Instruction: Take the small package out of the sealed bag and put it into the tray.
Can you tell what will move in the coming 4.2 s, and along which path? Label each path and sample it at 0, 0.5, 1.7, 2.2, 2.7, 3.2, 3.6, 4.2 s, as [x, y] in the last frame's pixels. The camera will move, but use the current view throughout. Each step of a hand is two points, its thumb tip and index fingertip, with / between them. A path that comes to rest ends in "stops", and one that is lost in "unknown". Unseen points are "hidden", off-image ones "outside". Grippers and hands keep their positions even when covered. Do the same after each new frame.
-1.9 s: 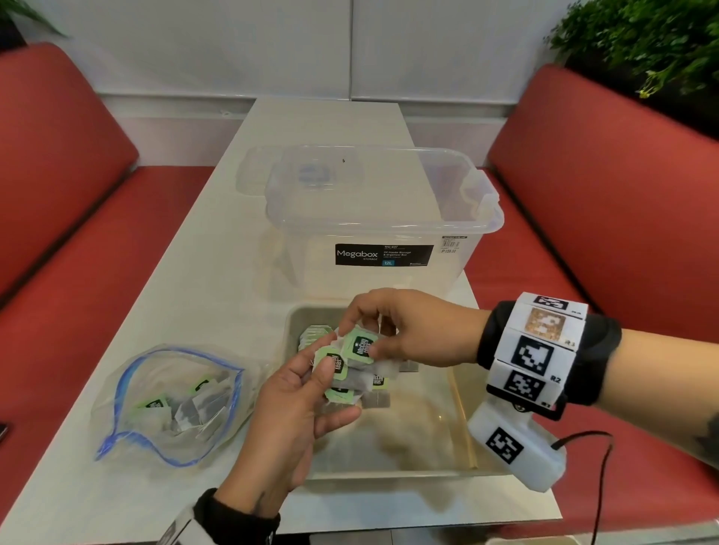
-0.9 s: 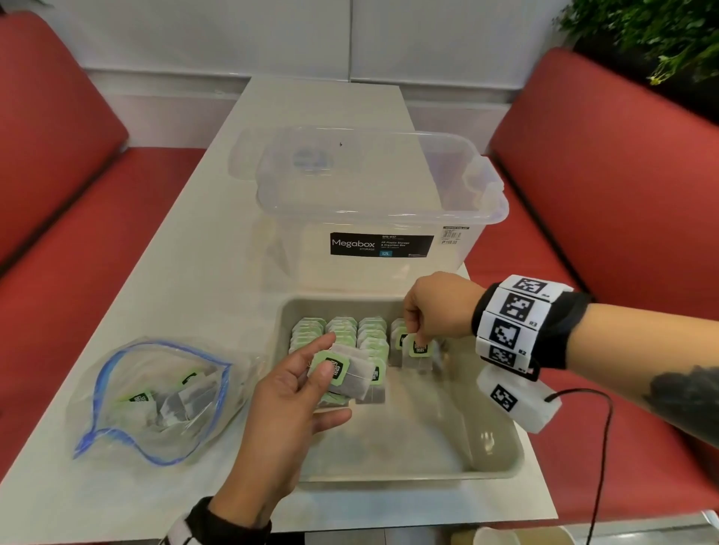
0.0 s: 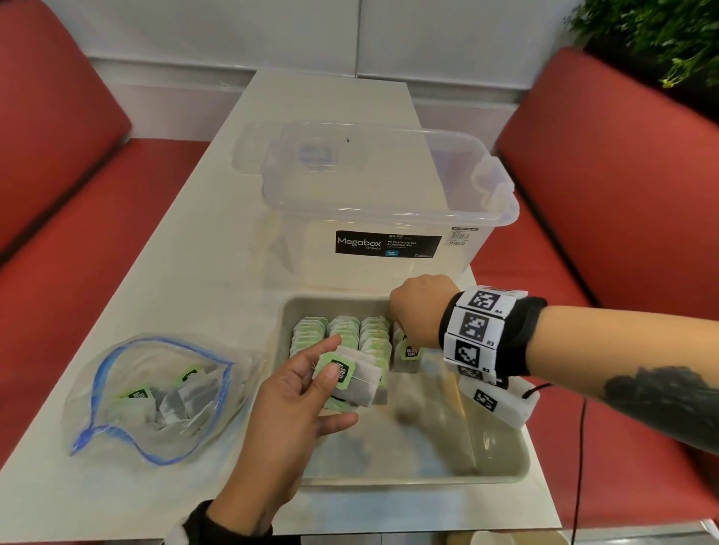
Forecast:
green-tagged tea bag: [351, 376] [363, 382] [414, 364] [405, 363] [406, 364] [409, 372] [409, 372] hidden
green-tagged tea bag: [336, 403] [338, 350] [334, 403] [331, 404] [338, 399] [351, 388] [362, 378] [410, 369]
left hand: [336, 363]/[342, 336] [355, 357]/[341, 333] [349, 411]/[359, 376] [353, 413]/[357, 383] [338, 404]/[349, 360] [329, 375]/[341, 307] [366, 372]/[336, 283] [337, 393]/[339, 338]
right hand: [408, 323]/[411, 323] [353, 376]/[343, 330] [420, 352]/[415, 346] [409, 338]/[410, 335] [410, 340]/[415, 335] [388, 375]/[380, 342] [361, 353]/[359, 345] [414, 360]/[410, 355]

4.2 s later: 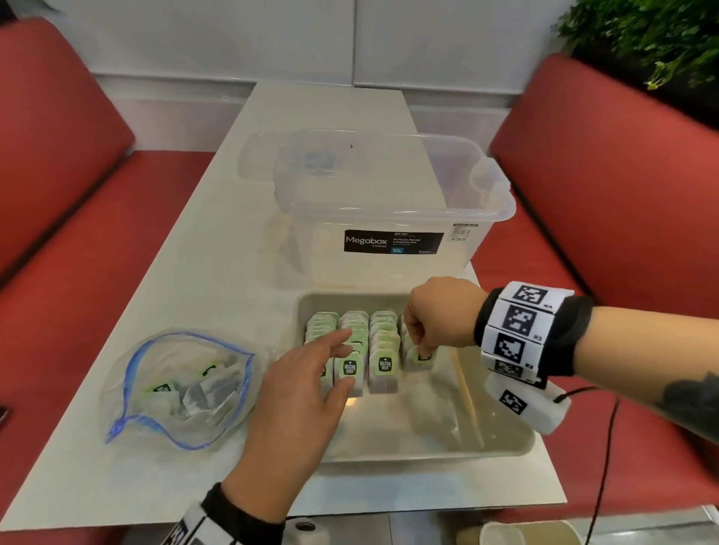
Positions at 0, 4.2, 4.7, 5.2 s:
bunch of tea bags: hidden hidden [162, 346] [219, 337]
left hand: [353, 378]/[354, 326] [155, 403]/[101, 350] [131, 394]/[132, 350] [190, 306]/[237, 284]
right hand: [422, 348]/[418, 344] [180, 384]/[176, 381] [153, 337]/[153, 327] [203, 309]/[211, 290]

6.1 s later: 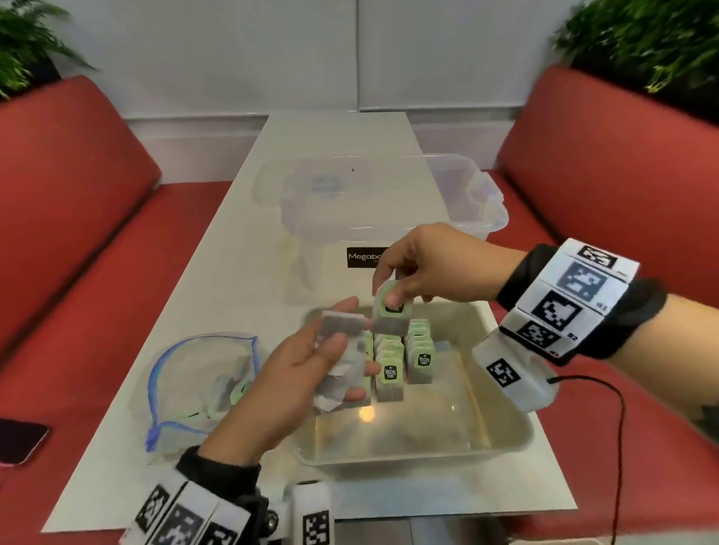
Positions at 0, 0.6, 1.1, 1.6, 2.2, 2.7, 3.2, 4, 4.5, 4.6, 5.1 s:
bunch of tea bags: [340, 360] [349, 368] [349, 372] [348, 368] [341, 372] [358, 374] [377, 375] [383, 376] [382, 385] [383, 383] [374, 379]
green-tagged tea bag: [391, 308] [430, 364] [421, 372] [420, 389] [416, 374] [418, 370] stops
green-tagged tea bag: hidden hidden hidden hidden hidden [349, 342] [409, 299] [443, 310] [443, 324] stops
left hand: [342, 332]/[361, 299] [354, 349]/[369, 328] [352, 357]/[366, 334] [351, 357]/[364, 332] [343, 343]/[356, 333] [334, 318]/[381, 327] [394, 359]/[392, 323] [393, 374]/[408, 340] [388, 382]/[405, 350] [389, 382]/[405, 350] [384, 373]/[392, 335]
right hand: [378, 303]/[372, 293] [428, 351]/[426, 348] [417, 362]/[417, 352] [434, 381]/[418, 387] [429, 384]/[419, 379] [356, 362]/[349, 345] [400, 278]/[397, 284] [445, 303]/[448, 297] [440, 312]/[424, 294] [439, 314]/[425, 299] [436, 324]/[429, 303]

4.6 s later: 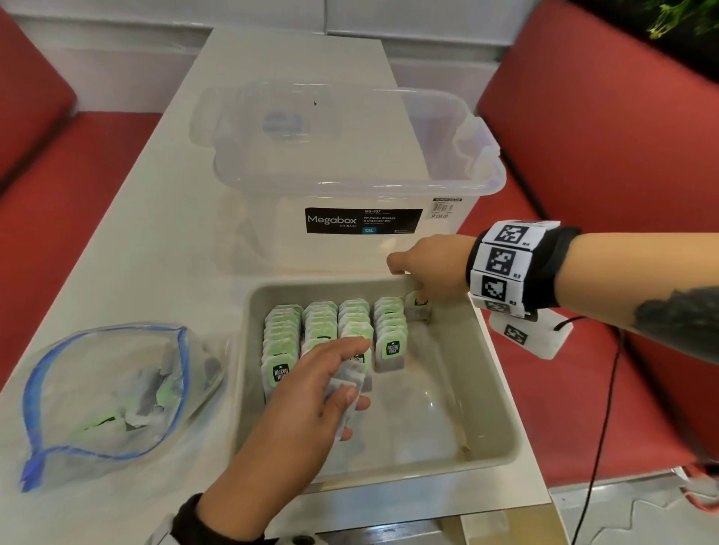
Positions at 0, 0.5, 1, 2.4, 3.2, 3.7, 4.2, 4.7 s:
bunch of tea bags: [346, 388] [336, 382] [320, 372] [371, 353] [394, 328] [555, 314] [605, 345] [597, 351]
green-tagged tea bag: [418, 305] [417, 309] hidden [424, 336] [424, 336] [424, 336] [424, 336] [427, 329]
left hand: [354, 383]/[376, 346] [348, 373]/[359, 328] [324, 325]/[353, 315] [355, 308]/[379, 279] [376, 308]/[394, 312] [407, 383]/[431, 360] [416, 379]/[417, 371] [430, 382]/[426, 362]
right hand: [415, 292]/[399, 272] [410, 302]/[403, 277] [343, 441]/[320, 397] [366, 326]/[333, 311] [386, 301]/[384, 297] [557, 293]/[559, 294] [602, 325]/[621, 333] [597, 333]/[616, 340]

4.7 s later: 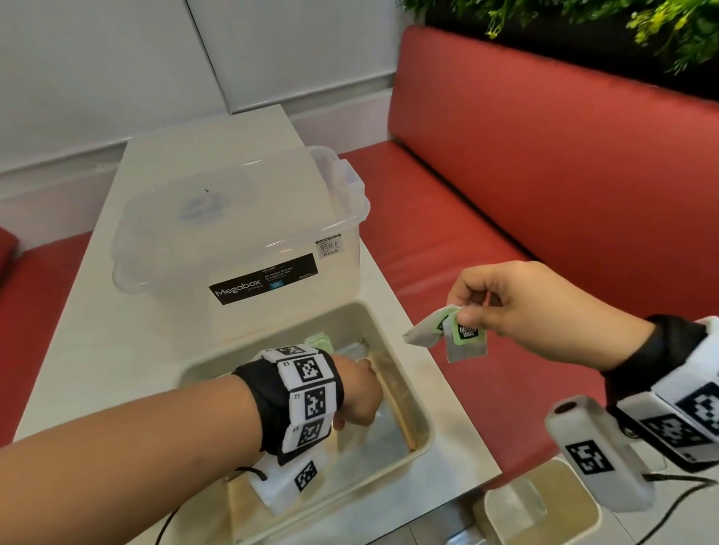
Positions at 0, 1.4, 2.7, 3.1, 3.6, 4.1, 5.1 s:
bunch of tea bags: [452, 331] [377, 452] [383, 463] stops
green-tagged tea bag: [354, 353] [350, 327] [348, 339] stops
left hand: [360, 401]/[361, 383] [339, 307]/[353, 311] [336, 315]/[349, 300] [342, 317]/[348, 286] [344, 322]/[347, 288] [349, 329]/[350, 289] [350, 319]/[352, 296]
right hand: [452, 315]/[456, 319] [382, 422]/[389, 431] [385, 443]/[390, 449] [386, 442]/[391, 448] [385, 443]/[385, 445] [386, 442]/[389, 446] [384, 441]/[390, 448]

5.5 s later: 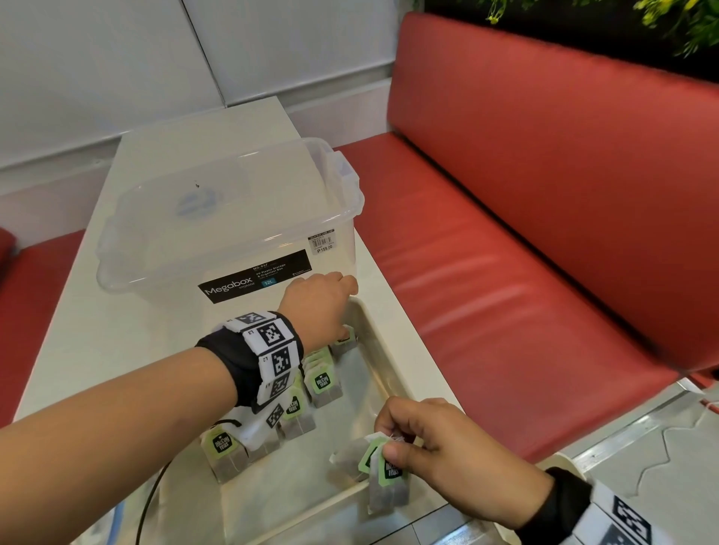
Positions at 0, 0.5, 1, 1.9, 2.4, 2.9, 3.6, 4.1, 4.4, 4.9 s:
bunch of tea bags: [377, 469] [376, 469] [378, 473] [377, 475] [378, 474] [381, 473] [380, 473] [381, 473] [385, 472] [376, 397]
green-tagged tea bag: [345, 338] [344, 338] [340, 345] [352, 373] hidden hidden [356, 336] [354, 338] [362, 331] [390, 349]
left hand: [347, 325]/[354, 287] [341, 320]/[349, 283] [337, 330]/[345, 296] [347, 339]/[334, 335] [353, 366]/[342, 365] [356, 372]/[349, 378] [352, 327]/[343, 329] [343, 328]/[337, 326] [359, 319]/[353, 326] [383, 328]/[380, 338]
right hand: [378, 444]/[386, 454] [378, 446]/[385, 455] [378, 450]/[384, 459] [376, 449]/[383, 459] [377, 451]/[384, 460] [378, 450]/[386, 457] [377, 449]/[386, 457] [377, 450]/[379, 451] [376, 448]/[380, 451] [387, 391]/[393, 395]

